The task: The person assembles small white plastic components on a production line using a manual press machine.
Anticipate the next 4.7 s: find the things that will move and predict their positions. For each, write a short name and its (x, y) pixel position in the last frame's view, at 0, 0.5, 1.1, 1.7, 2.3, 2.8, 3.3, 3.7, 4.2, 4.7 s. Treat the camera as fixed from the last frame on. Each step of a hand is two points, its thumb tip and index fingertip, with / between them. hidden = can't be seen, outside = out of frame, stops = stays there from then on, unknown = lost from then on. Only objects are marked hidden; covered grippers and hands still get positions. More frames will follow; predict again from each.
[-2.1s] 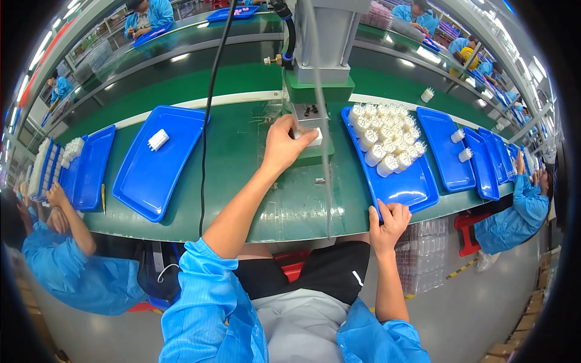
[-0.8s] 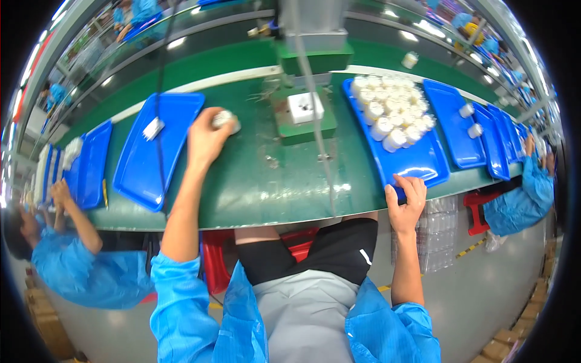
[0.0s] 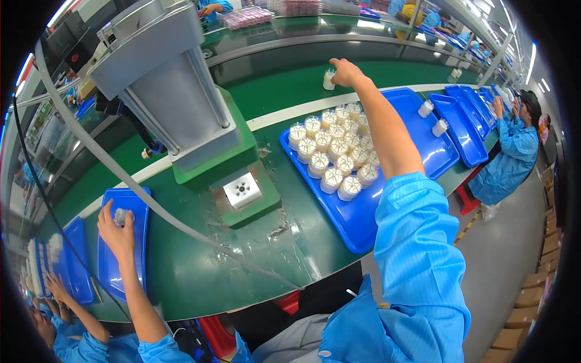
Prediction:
white cylindrical plastic component: (330, 80) (270, 140) (239, 178) (234, 181) (243, 172) (241, 174) (237, 185) stops
left hand: (125, 214)/(111, 201) (212, 191)/(200, 170) (234, 184)/(227, 172) (245, 185)/(230, 163) (259, 173)/(244, 167) (257, 174)/(241, 168) (257, 176)/(245, 175) (259, 178)/(246, 174) (255, 176)/(243, 174) (250, 179)/(240, 178)
right hand: (333, 78)/(331, 65) (280, 129)/(273, 113) (243, 175)/(244, 160) (246, 182)/(244, 152) (298, 208)/(295, 176) (312, 235)/(312, 208) (310, 253)/(311, 231) (309, 253)/(310, 232) (309, 252)/(308, 232) (304, 254)/(304, 235)

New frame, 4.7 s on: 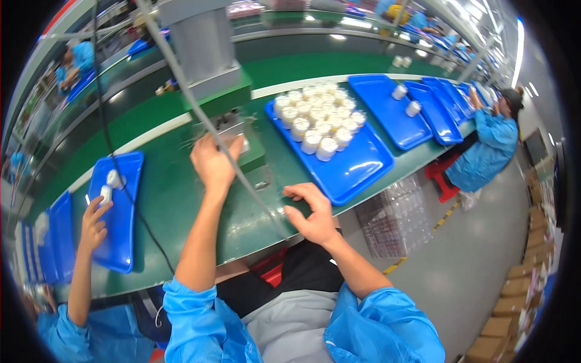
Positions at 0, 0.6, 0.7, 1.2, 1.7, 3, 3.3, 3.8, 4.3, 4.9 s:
white cylindrical plastic component: (229, 142) (230, 144) (234, 142) (225, 138) (228, 142) (164, 173) (119, 163) (128, 165) stops
white cylindrical plastic component: (398, 61) (398, 61) (398, 61) (398, 61) (398, 61) (398, 61) (398, 61) (398, 61) (329, 43) (378, 53)
white cylindrical plastic component: (406, 62) (406, 62) (406, 62) (406, 62) (406, 62) (406, 62) (406, 62) (361, 57) (371, 62) (387, 72)
left hand: (240, 139)/(230, 140) (244, 138)/(235, 139) (247, 138)/(237, 139) (238, 137)/(225, 137) (243, 138)/(235, 139) (169, 170)/(158, 159) (125, 161)/(116, 150) (165, 163)/(152, 149) (169, 184)/(161, 171) (170, 172)/(162, 161)
right hand: (289, 209)/(289, 189) (291, 208)/(291, 188) (293, 208)/(293, 188) (285, 209)/(286, 189) (289, 209)/(290, 189) (295, 207)/(294, 188) (324, 183)/(325, 167) (355, 64)/(356, 58) (330, 64)/(339, 50) (374, 84)/(377, 71)

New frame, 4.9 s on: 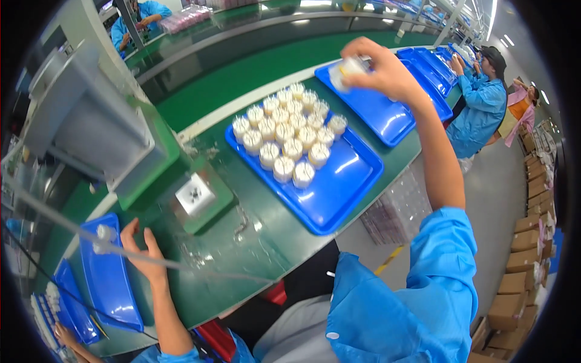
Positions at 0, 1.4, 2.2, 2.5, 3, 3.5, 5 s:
white cylindrical plastic component: (343, 76) (177, 214) (174, 217) (180, 207) (184, 202) (184, 210) (189, 192)
white cylindrical plastic component: (358, 66) (340, 176) stops
left hand: (147, 231)/(137, 222) (188, 193)/(184, 182) (206, 185)/(187, 169) (208, 184)/(192, 173) (209, 185)/(196, 176) stops
right hand: (344, 83)/(345, 64) (193, 187)/(196, 165) (210, 181)/(205, 160) (211, 178)/(207, 160) (230, 156)/(218, 153) (237, 152)/(227, 149) (234, 156)/(223, 153)

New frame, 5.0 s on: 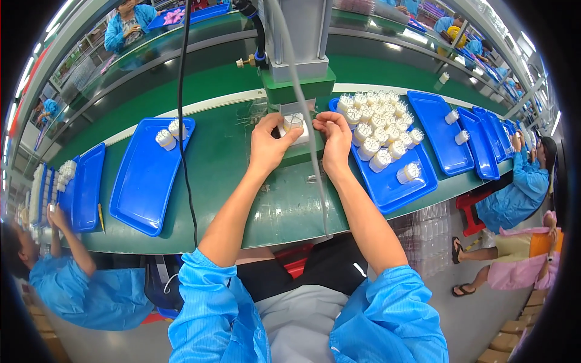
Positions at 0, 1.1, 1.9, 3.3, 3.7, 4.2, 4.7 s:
white cylindrical plastic component: (293, 123) (242, 121) (200, 144) (144, 167) stops
white cylindrical plastic component: (409, 172) (409, 172) (416, 175) (295, 120) (293, 120) (291, 120) (286, 129)
left hand: (299, 131)/(289, 122) (250, 127)/(242, 113) (211, 146)/(197, 133) (269, 133)/(261, 113) (303, 128)/(290, 114) (299, 127)/(289, 118) (299, 131)/(289, 123)
right hand: (328, 121)/(321, 114) (421, 166)/(422, 155) (407, 179)/(422, 162) (296, 131)/(295, 110) (312, 145)/(318, 117) (319, 146)/(321, 128) (321, 146)/(322, 130)

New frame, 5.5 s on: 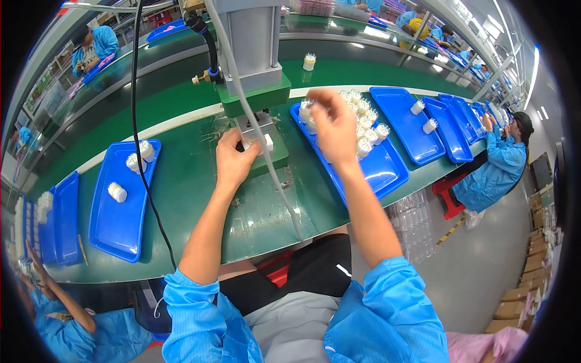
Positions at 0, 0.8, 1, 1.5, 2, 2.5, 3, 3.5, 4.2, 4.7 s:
white cylindrical plastic component: (249, 142) (254, 153) (259, 153) (262, 149) (264, 138) (260, 144) (241, 123) (186, 167) (117, 178) (111, 194)
white cylindrical plastic component: (310, 63) hidden hidden hidden (323, 58) (348, 76) (339, 107) (294, 134) (262, 129) (259, 127)
left hand: (262, 142)/(255, 137) (266, 151)/(255, 142) (272, 150)/(262, 140) (272, 148)/(262, 138) (270, 143)/(260, 135) (270, 143)/(260, 135) (253, 130)/(238, 117) (194, 172)/(183, 159) (116, 171)/(107, 171) (118, 177)/(97, 169)
right hand: (315, 105)/(312, 94) (293, 65)/(290, 55) (286, 66)/(283, 66) (298, 61)/(297, 53) (324, 63)/(320, 49) (348, 81)/(346, 61) (343, 111)/(348, 93) (291, 136)/(294, 116) (259, 130)/(261, 113) (257, 135)/(261, 120)

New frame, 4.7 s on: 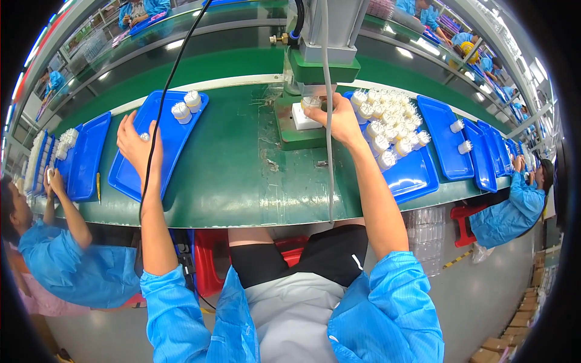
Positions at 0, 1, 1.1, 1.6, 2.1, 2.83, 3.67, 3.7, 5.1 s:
white cylindrical plastic component: (310, 104) (306, 113) (302, 113) (301, 114) (296, 111) (288, 110) (296, 105) (296, 105) (305, 108)
left hand: (157, 122)/(136, 110) (317, 114)/(307, 107) (314, 116)/(306, 108) (315, 116)/(306, 109) (306, 115)/(299, 107) (304, 114)/(298, 105) (303, 114)/(297, 104) (304, 113)/(298, 104) (313, 116)/(305, 106)
right hand: (307, 111)/(313, 100) (334, 133)/(343, 113) (334, 132)/(343, 113) (334, 134)/(342, 116) (327, 134)/(331, 122) (329, 132)/(330, 125) (330, 130)/(332, 124) (330, 131)/(332, 125) (336, 132)/(337, 123)

